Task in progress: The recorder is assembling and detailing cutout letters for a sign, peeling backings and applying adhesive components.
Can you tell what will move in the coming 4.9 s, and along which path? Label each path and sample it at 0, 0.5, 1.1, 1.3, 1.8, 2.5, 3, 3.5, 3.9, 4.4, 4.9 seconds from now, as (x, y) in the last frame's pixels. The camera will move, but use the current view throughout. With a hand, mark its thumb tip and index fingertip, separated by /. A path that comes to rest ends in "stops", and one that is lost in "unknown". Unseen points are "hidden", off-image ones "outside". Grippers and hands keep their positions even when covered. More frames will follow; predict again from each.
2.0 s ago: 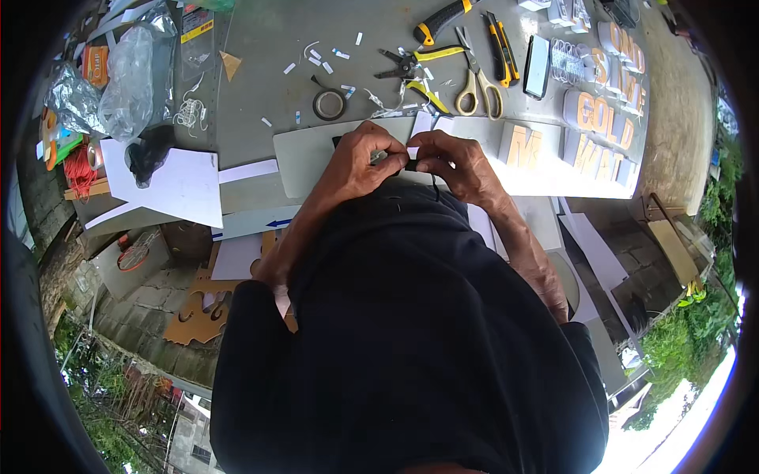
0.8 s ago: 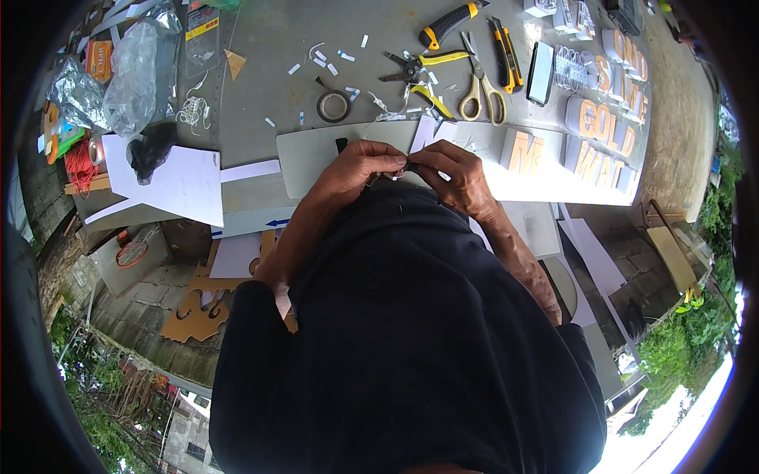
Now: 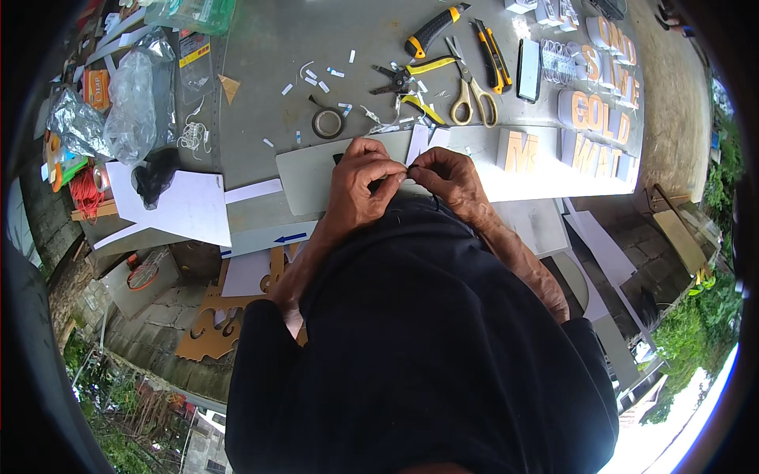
short black tape piece: (408, 172) (411, 170) (410, 169) (407, 171) (411, 172) (410, 179) (409, 178) (411, 177) (414, 180) stops
left hand: (405, 177)/(402, 168) (404, 175)/(403, 168) (406, 173)/(403, 171) (402, 174)/(400, 164) (408, 175)/(408, 163) (402, 179)/(405, 178) (397, 174)/(405, 173) (401, 182)/(404, 171) (407, 185)/(411, 176) (416, 191)/(414, 179) (415, 194)/(414, 184)
right hand: (414, 172)/(416, 172) (415, 176)/(422, 172) (420, 171)/(419, 161) (419, 173)/(416, 164) (420, 171)/(421, 167) (420, 182)/(416, 167) (423, 183)/(417, 172) (422, 180)/(418, 174) (421, 183)/(422, 183) (425, 187)/(429, 182) (426, 194)/(427, 186)

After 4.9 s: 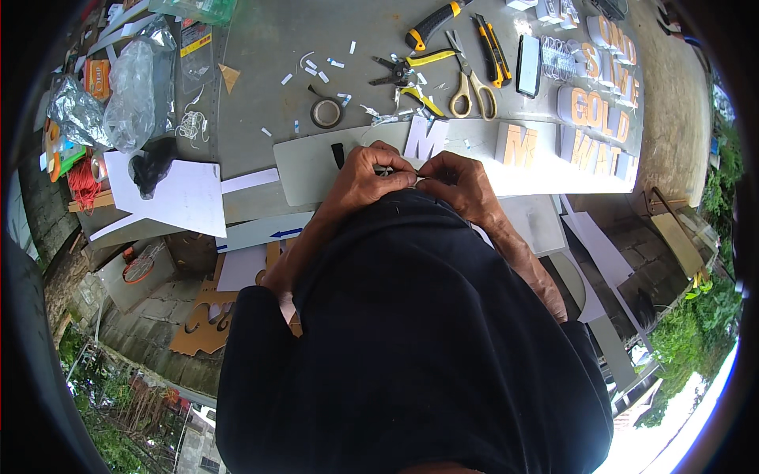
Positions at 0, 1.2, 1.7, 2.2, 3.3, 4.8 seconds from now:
black electrical tape roll: (326, 113) (326, 113) (326, 113) (326, 113) (381, 149) (460, 203)
white wired LED strip string: (394, 173) (393, 170) (405, 157) (395, 120) (376, 115) (376, 115)
short black tape piece: (417, 174) (417, 172) (414, 155) (406, 149) hidden hidden
left hand: (413, 184)/(412, 175) (413, 179)/(409, 171) (401, 152)/(403, 153) (385, 143)/(379, 131) (386, 169)/(387, 130) (472, 224)/(465, 167)
right hand: (424, 185)/(426, 178) (422, 181)/(425, 182) (431, 148)/(420, 157) (420, 150)/(417, 140) (401, 112)/(402, 113) (470, 145)/(464, 160)

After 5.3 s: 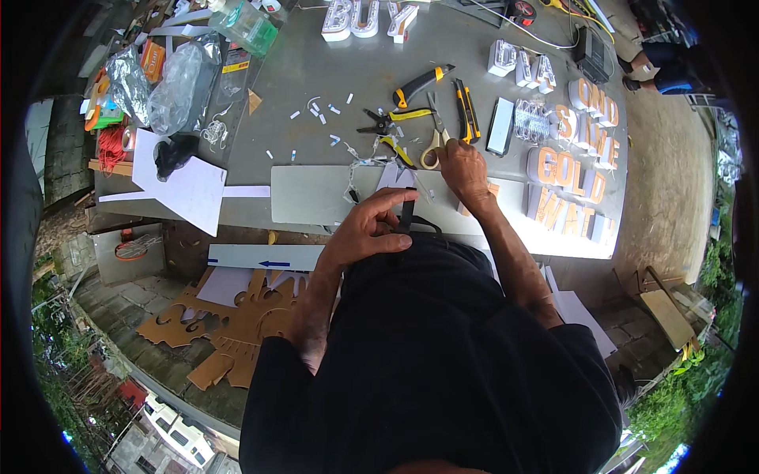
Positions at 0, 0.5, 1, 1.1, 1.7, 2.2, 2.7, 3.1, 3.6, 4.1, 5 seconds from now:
black electrical tape roll: (402, 223) (390, 211) (376, 201) (378, 201) (394, 209) (396, 212) (387, 210) (347, 125) stops
beige-handled scissors: (438, 135) (441, 137) (478, 177) (481, 193) (470, 219) (465, 216) (459, 222) (458, 141) (442, 132) (446, 139) (446, 139)
small black tape piece: hidden hidden hidden hidden hidden hidden (417, 158) (324, 82) (347, 105) (376, 137) (411, 175)
left hand: (406, 245)/(415, 197) (396, 233)/(395, 154) (381, 226)/(385, 133) (385, 225)/(390, 130) (400, 239)/(426, 133) (400, 240)/(426, 137) (392, 236)/(415, 136) (359, 129)/(331, 75) (349, 113)/(312, 84) (358, 146)/(366, 132) (360, 192)/(344, 187)
right hand: (436, 152)/(448, 151) (443, 159)/(454, 157) (479, 200)/(477, 196) (481, 225)/(478, 209) (489, 251)/(477, 233) (479, 240)/(470, 226) (476, 247)/(470, 227) (462, 157)/(472, 146) (441, 151)/(443, 148) (390, 161)/(387, 147) (417, 178)/(417, 180)

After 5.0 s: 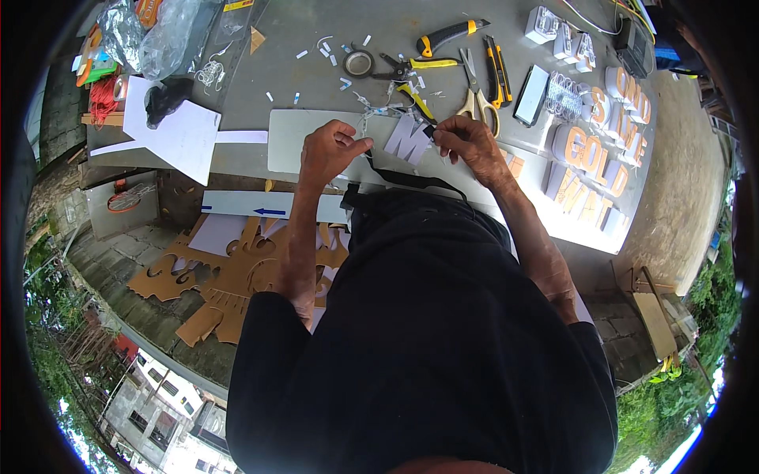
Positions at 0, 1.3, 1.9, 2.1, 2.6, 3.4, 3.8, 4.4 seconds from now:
white wired LED strip string: (370, 113) (368, 115) (388, 112) (393, 112) (385, 128) (415, 144) (418, 145) (430, 139)
small black tape piece: (431, 132) (473, 138) (472, 139) (470, 139) (458, 157) (433, 134) (437, 137) (442, 142)
left hand: (370, 143)/(352, 136) (364, 143)/(359, 124) (383, 121)/(388, 102) (386, 118)/(391, 102) (392, 111)/(392, 117) (419, 145)/(418, 142) (423, 146)/(422, 139) (431, 147)/(429, 130)
right hand: (437, 135)/(435, 138) (481, 141)/(476, 142) (479, 142)/(474, 143) (479, 142)/(474, 143) (467, 159)/(461, 158) (447, 135)/(439, 131) (450, 140)/(444, 138) (454, 145)/(448, 143)

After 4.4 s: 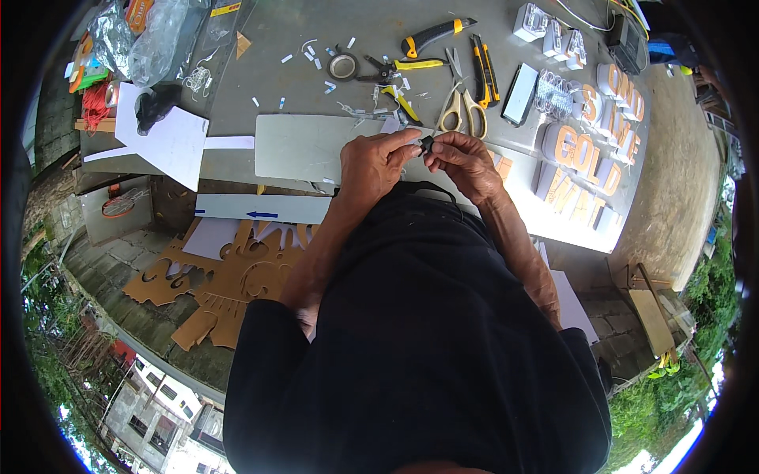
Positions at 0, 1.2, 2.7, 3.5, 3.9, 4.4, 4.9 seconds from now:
small black tape piece: (427, 145) (421, 148) (424, 162) (423, 167) (425, 159) stops
left hand: (416, 150)/(414, 133) (410, 145)/(410, 141) (417, 148)/(424, 148) (415, 139)/(422, 138) (420, 137)/(417, 135) (413, 157)/(414, 151) (407, 159)/(410, 152)
right hand: (439, 148)/(433, 145) (430, 150)/(429, 151) (431, 163)/(427, 162) (431, 169)/(427, 165) (430, 163)/(427, 160) stops

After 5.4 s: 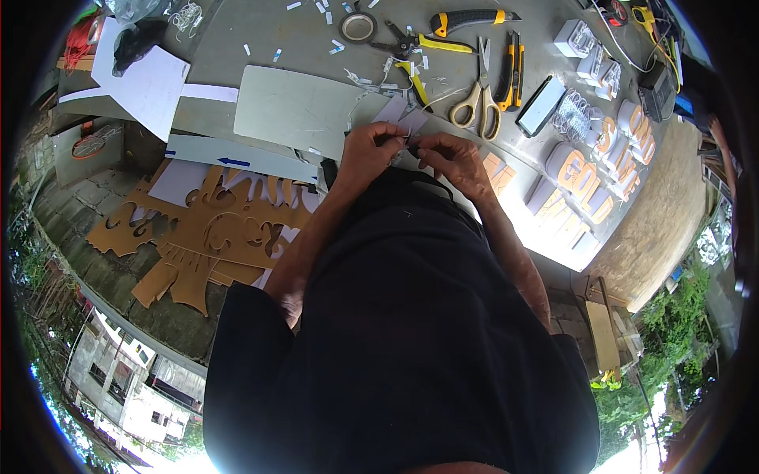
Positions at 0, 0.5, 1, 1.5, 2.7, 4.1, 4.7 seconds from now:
small black tape piece: (413, 148) (422, 146) (417, 150) (418, 153) (413, 161) stops
left hand: (402, 142)/(404, 134) (410, 152)/(409, 144) (411, 157)/(408, 150) (410, 155)/(410, 152) (405, 159)/(407, 156) (408, 165)/(404, 161) (407, 163)/(402, 154)

